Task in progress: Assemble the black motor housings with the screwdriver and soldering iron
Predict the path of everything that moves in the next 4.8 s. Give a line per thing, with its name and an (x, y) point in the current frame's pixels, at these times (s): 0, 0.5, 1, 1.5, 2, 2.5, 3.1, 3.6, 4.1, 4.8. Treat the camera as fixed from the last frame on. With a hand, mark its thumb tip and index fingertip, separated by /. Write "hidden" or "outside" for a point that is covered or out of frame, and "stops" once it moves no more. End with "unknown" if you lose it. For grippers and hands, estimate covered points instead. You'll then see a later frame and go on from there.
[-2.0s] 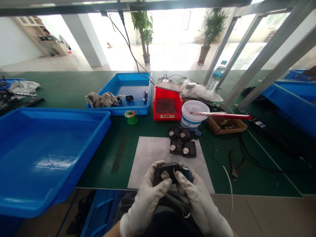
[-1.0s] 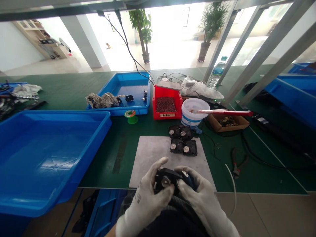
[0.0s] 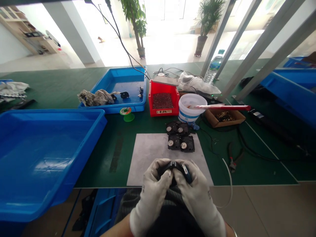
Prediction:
black motor housing: (169, 169) (170, 169) (170, 185) (170, 184) (170, 186) (170, 186) (167, 182) (167, 183) (167, 183) (184, 170)
blue corded hand tool: (186, 172) (190, 172) (195, 187) (188, 187) (189, 187) (189, 187) (192, 180) (188, 183) (187, 182) (209, 169)
left hand: (172, 170)/(170, 165) (168, 170)/(165, 158) (173, 183)/(174, 172) (175, 188)/(176, 168) (174, 189)/(177, 167) (174, 191)/(178, 169) (169, 184)/(170, 165) (168, 186)/(171, 166) (168, 188)/(170, 168) (192, 173)/(186, 151)
right hand: (177, 168)/(175, 167) (183, 164)/(176, 163) (194, 173)/(187, 162) (187, 173)/(180, 167) (185, 174)/(178, 168) (185, 174)/(178, 171) (183, 189)/(184, 169) (180, 176)/(181, 182) (180, 177)/(180, 182) (196, 174)/(188, 164)

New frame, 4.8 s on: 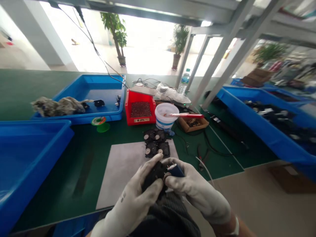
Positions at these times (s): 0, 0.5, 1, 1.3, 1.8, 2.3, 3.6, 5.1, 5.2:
black motor housing: (151, 150) (152, 151) (149, 155) (157, 179) (140, 189) (142, 181) (142, 187) (144, 195) (145, 196)
blue corded hand tool: (176, 171) (215, 152) (253, 135) (165, 163) (161, 177) (159, 173) (159, 184) (160, 193) (160, 193)
left hand: (163, 178)/(160, 157) (151, 156)/(151, 147) (145, 161)/(151, 159) (148, 192)/(159, 194) (149, 196)/(148, 177) (146, 183)/(146, 170) (152, 189)/(150, 176) (145, 200)/(149, 176) (145, 200)/(149, 177)

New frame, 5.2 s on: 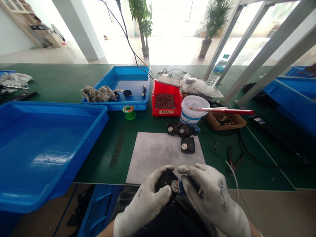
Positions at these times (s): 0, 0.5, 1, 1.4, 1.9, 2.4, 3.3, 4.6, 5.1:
black motor housing: (168, 184) (169, 185) (169, 184) (169, 184) (169, 184) (170, 182) (170, 177) (164, 173) (164, 171)
blue corded hand tool: (187, 187) (187, 187) (186, 186) (186, 185) (187, 186) (188, 177) hidden (187, 178) (182, 176)
left hand: (169, 188)/(172, 168) (170, 189)/(173, 168) (171, 188)/(174, 169) (169, 188)/(173, 168) (168, 190)/(174, 169) (170, 190)/(174, 168) (166, 175)/(171, 163) (161, 174)/(166, 162) (163, 183)/(165, 164)
right hand: (186, 175)/(179, 173) (186, 175)/(180, 174) (185, 174)/(179, 174) (185, 173)/(179, 172) (184, 175)/(178, 174) (175, 188)/(175, 177) (176, 162)/(168, 165) (174, 189)/(177, 162) (172, 176)/(173, 165)

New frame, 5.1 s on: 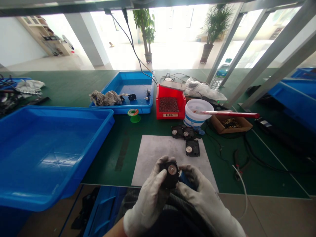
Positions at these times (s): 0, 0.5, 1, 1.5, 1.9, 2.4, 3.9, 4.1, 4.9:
black motor housing: (169, 174) (172, 182) (173, 188) (173, 188) (173, 188) (173, 188) (170, 178) (171, 179) (171, 184)
blue corded hand tool: (187, 180) (193, 186) (191, 187) (191, 187) (191, 187) (191, 187) (184, 174) (193, 172) (189, 184)
left hand: (169, 186)/(171, 166) (178, 187)/(175, 167) (179, 195)/(182, 171) (179, 196)/(182, 172) (180, 197)/(181, 172) (178, 197)/(182, 171) (176, 177)/(174, 164) (171, 178)/(172, 164) (177, 189)/(177, 168)
right hand: (177, 179)/(178, 168) (189, 175)/(185, 172) (184, 177)/(181, 176) (184, 176)/(181, 176) (183, 177)/(180, 176) (183, 177)/(180, 177) (175, 174)/(171, 168) (191, 162)/(185, 164) (182, 174)/(180, 175)

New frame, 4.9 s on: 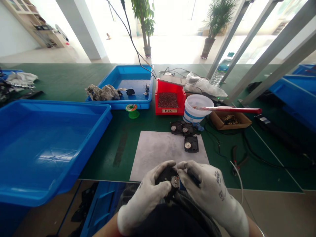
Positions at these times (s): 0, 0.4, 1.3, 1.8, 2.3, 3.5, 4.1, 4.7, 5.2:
black motor housing: (169, 180) (168, 180) (167, 180) (167, 180) (164, 175) stops
blue corded hand tool: (187, 179) (187, 178) (186, 179) (185, 179) (188, 169) (185, 175) (184, 175) (184, 175) (186, 165)
left hand: (175, 185)/(176, 164) (174, 184)/(175, 163) (173, 184)/(174, 163) (172, 185)/(174, 163) (168, 176)/(168, 158) (169, 178)/(170, 160) (168, 178)/(169, 160) (168, 178)/(169, 160) (165, 172)/(169, 157)
right hand: (181, 169)/(178, 170) (180, 169)/(177, 171) (178, 169)/(176, 172) (179, 170)/(176, 173) (184, 173)/(182, 169) (177, 168)/(175, 172) (177, 167)/(175, 172) (177, 168)/(175, 173) (173, 172)/(177, 165)

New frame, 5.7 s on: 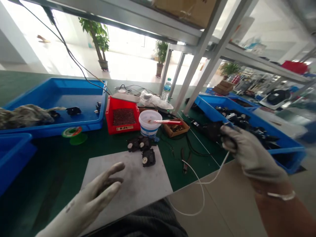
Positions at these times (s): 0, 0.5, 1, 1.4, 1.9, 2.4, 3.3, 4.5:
black motor housing: (134, 145) (133, 144) (140, 187) (129, 200) (127, 206) (123, 199) (120, 213) (120, 214)
blue corded hand tool: (231, 131) (204, 149) (175, 169) (154, 184) (148, 195) (146, 197) (143, 201) (142, 203)
left hand: (120, 181)/(124, 166) (133, 154)/(130, 134) (135, 202)/(151, 159) (130, 207)/(133, 183) (128, 209)/(131, 189) (117, 194)/(121, 180) (122, 218)/(127, 188) (118, 223)/(126, 190)

